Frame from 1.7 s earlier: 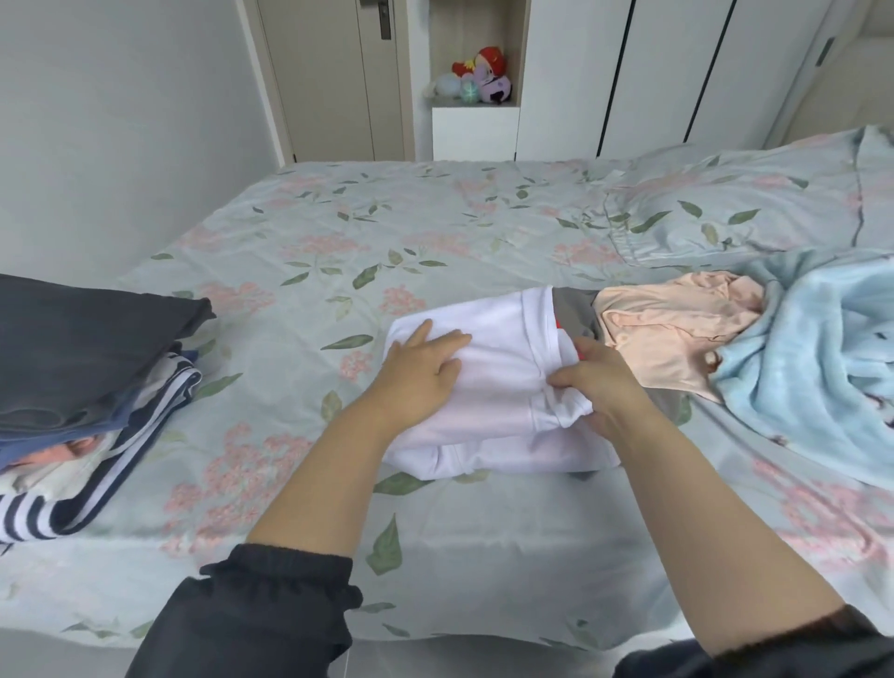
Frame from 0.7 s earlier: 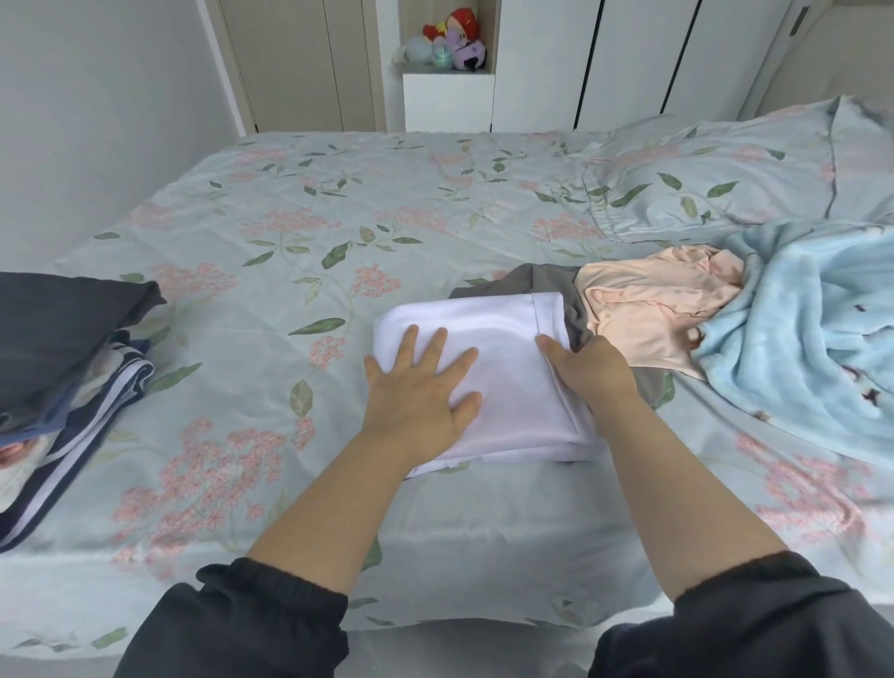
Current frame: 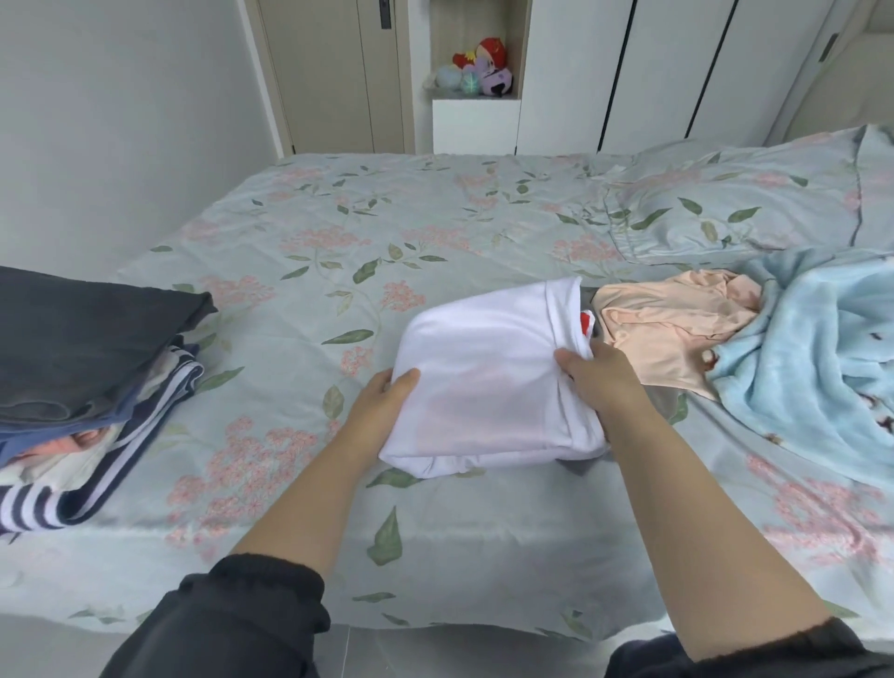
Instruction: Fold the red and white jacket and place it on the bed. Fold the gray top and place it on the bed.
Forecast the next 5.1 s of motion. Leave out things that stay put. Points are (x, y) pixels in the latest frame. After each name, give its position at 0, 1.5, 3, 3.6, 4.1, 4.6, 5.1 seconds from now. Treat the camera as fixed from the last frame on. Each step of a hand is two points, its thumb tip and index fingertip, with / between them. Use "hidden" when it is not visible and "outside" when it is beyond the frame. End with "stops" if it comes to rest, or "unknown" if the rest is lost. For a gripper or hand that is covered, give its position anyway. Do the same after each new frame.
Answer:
red and white jacket: (492, 380) outside outside stops
gray printed T-shirt: (587, 299) (587, 299) (587, 299) (587, 299) (587, 299) (582, 345) (501, 350)
left hand: (413, 366)/(408, 369) outside (344, 334)/(339, 280) (534, 409)/(527, 369) (605, 428)/(596, 381) (579, 433)/(563, 393) (424, 326)/(432, 318)
right hand: (559, 347)/(559, 350) (25, 280)/(70, 233) (393, 324)/(418, 274) (584, 385)/(613, 349) (712, 396)/(751, 366) (611, 386)/(627, 349) (526, 354)/(539, 364)

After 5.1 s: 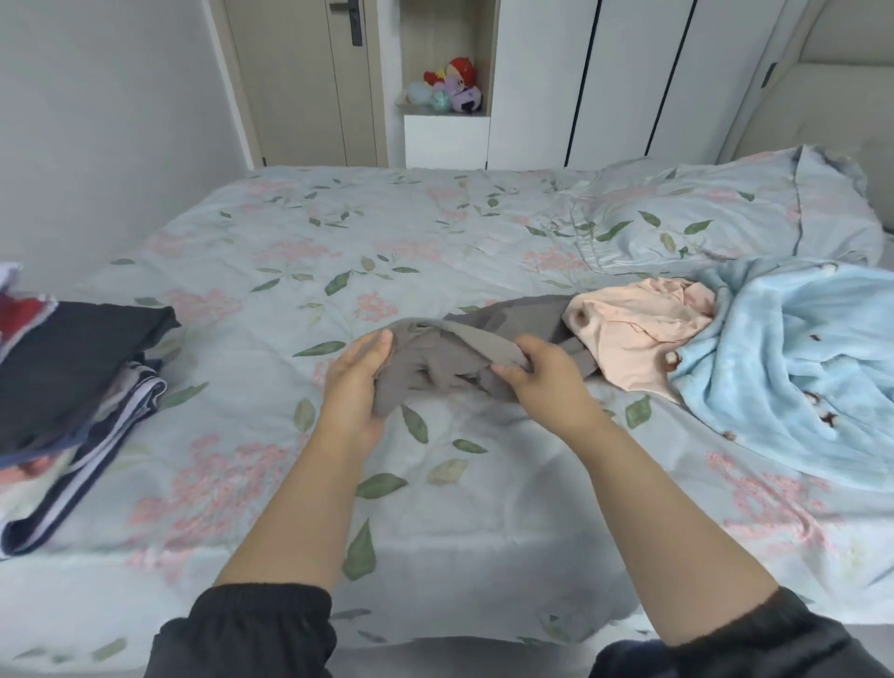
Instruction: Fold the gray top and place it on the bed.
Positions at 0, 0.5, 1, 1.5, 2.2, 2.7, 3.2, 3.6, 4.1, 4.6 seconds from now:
gray printed T-shirt: (461, 356) (468, 347) (458, 365) (432, 373) (442, 401) (450, 403) (435, 406) (430, 395) (428, 402) (437, 428)
left hand: (394, 337)/(403, 329) (373, 356)/(356, 340) (396, 350)/(354, 326) (320, 340)/(321, 330) (411, 411)/(406, 414) (338, 363)/(355, 318) (411, 398)/(428, 387) (307, 347)/(317, 343) (415, 385)/(412, 332) (471, 459)/(469, 449)
right hand: (495, 363)/(508, 372) (521, 330)/(557, 325) (478, 380)/(463, 344) (545, 323)/(533, 311) (516, 374)/(526, 399) (514, 350)/(530, 306) (495, 373)/(492, 382) (619, 376)/(618, 348) (540, 389)/(519, 371) (532, 373)/(528, 353)

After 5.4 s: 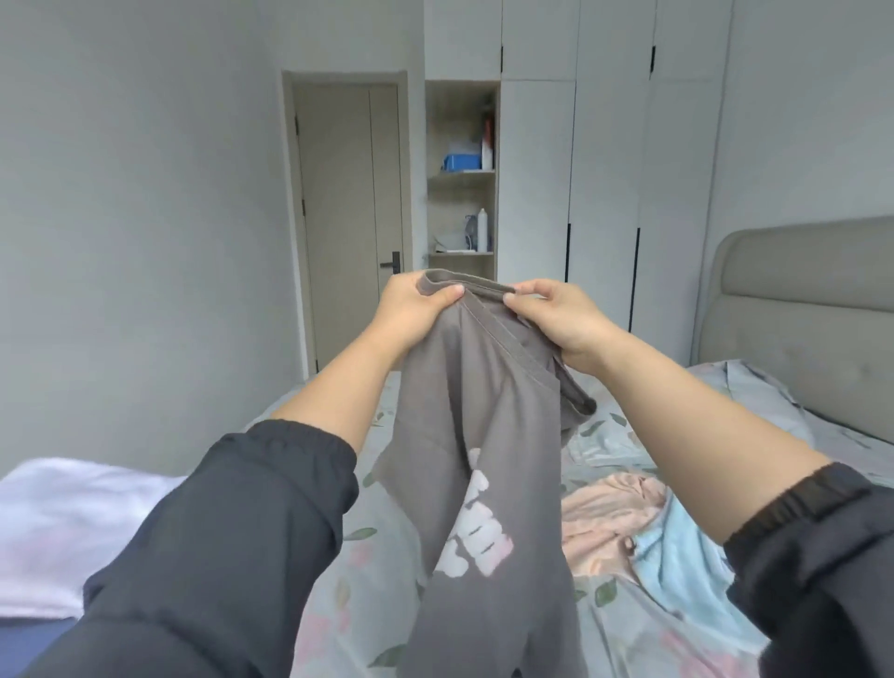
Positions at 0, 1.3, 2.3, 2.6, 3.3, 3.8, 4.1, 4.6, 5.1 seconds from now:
gray printed T-shirt: (489, 482) (499, 409) (457, 602) (460, 652) (435, 656) (445, 647) stops
left hand: (460, 292)/(460, 289) (362, 115)/(340, 142) (353, 418)/(366, 433) (457, 532)/(440, 496) (507, 591)/(498, 565) (536, 614)/(530, 576) (534, 611)/(528, 572) stops
right hand: (500, 300)/(500, 296) (592, 159)/(552, 137) (520, 416)/(524, 427) (511, 527)/(526, 494) (622, 587)/(624, 568) (634, 534)/(632, 543) (662, 548)/(648, 558) (616, 577)/(611, 578) (669, 558)/(678, 561)

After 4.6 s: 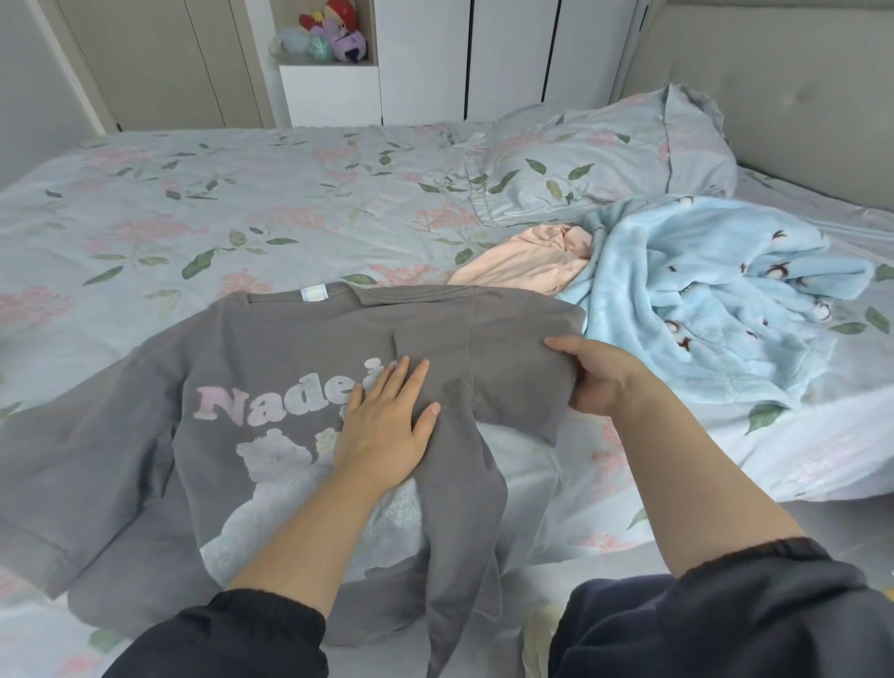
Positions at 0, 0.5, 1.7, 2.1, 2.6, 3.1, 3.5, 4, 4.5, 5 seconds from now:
gray printed T-shirt: (314, 459) (319, 457) (328, 466) (333, 464) (334, 452) (342, 456) (346, 445) (338, 449) stops
left hand: (429, 398)/(420, 355) (432, 397)/(424, 351) (447, 417)/(439, 382) (458, 433)/(460, 390) (404, 385)/(395, 358) (400, 390)/(382, 354) (405, 390)/(386, 355) (401, 387)/(387, 356) (473, 407)/(467, 366) (471, 412)/(471, 371)
right hand: (537, 345)/(529, 346) (602, 314)/(615, 316) (512, 416)/(512, 419) (586, 426)/(589, 410) (544, 362)/(544, 342) (444, 288)/(450, 275) (437, 288)/(443, 274) (565, 357)/(577, 336) (578, 347)/(594, 354) (616, 296)/(616, 310)

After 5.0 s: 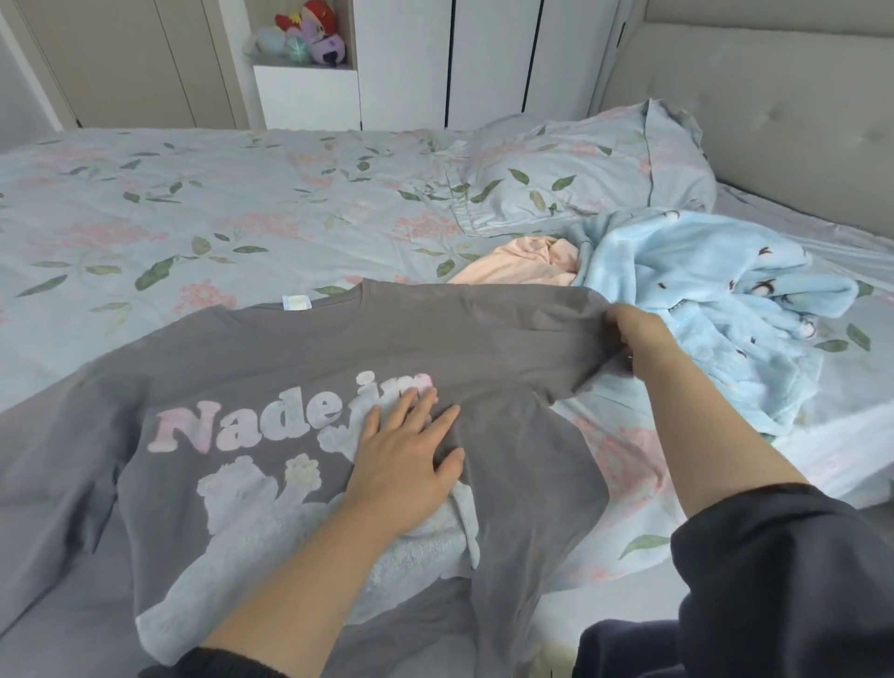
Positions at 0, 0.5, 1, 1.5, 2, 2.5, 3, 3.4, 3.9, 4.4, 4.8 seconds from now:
gray printed T-shirt: (307, 482) (308, 480) (312, 487) (335, 488) (340, 487) (318, 501) (330, 497) (325, 498) (325, 499) (332, 499) (324, 511)
left hand: (455, 440)/(455, 393) (457, 440)/(454, 395) (420, 440)/(414, 395) outside outside (119, 437)/(150, 392) outside/(23, 517) (32, 551)/(29, 533) (132, 490)/(111, 435) (54, 609)/outside outside
right hand: (606, 313)/(606, 327) (617, 264)/(626, 271) (470, 385)/(484, 354) (262, 442)/(278, 402) (248, 453)/(257, 426) (323, 382)/(305, 386) (252, 460)/(260, 456) (256, 423)/(264, 435) (294, 380)/(305, 384) (238, 470)/(252, 426) (254, 482)/(269, 435)

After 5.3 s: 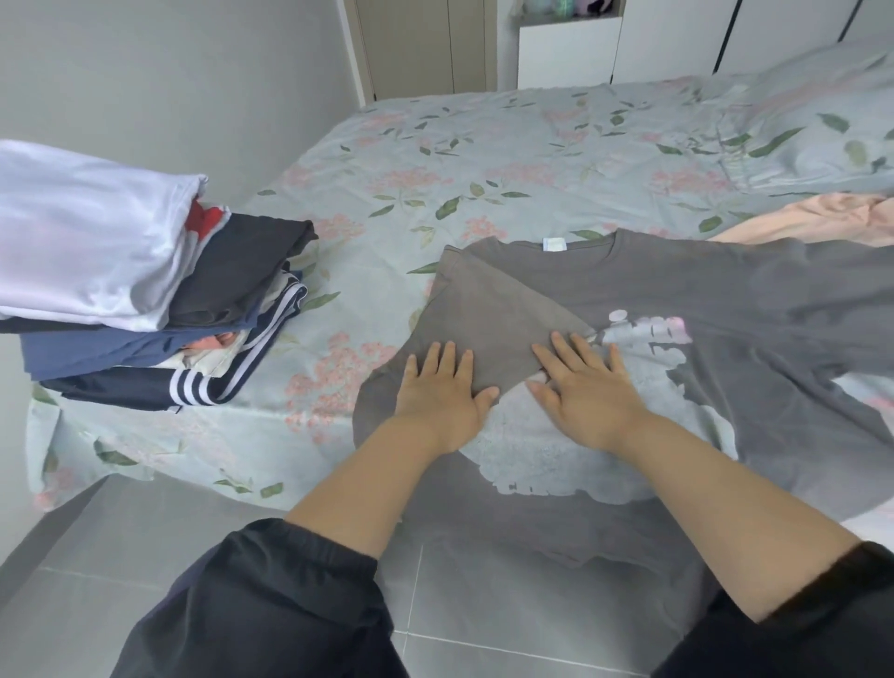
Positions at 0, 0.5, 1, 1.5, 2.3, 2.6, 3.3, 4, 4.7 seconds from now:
left hand: (487, 383)/(466, 346) (649, 406)/(640, 360) (686, 400)/(681, 349) (703, 384)/(680, 358) (706, 404)/(707, 358) (684, 399)/(674, 374) (634, 382)/(646, 351) (583, 330)/(581, 306) (553, 351)/(557, 336)
right hand: (531, 376)/(535, 339) (791, 380)/(858, 380) outside outside outside (803, 245)/(808, 244) (795, 385)/(758, 364) (654, 355)/(653, 315) (668, 372)/(648, 344)

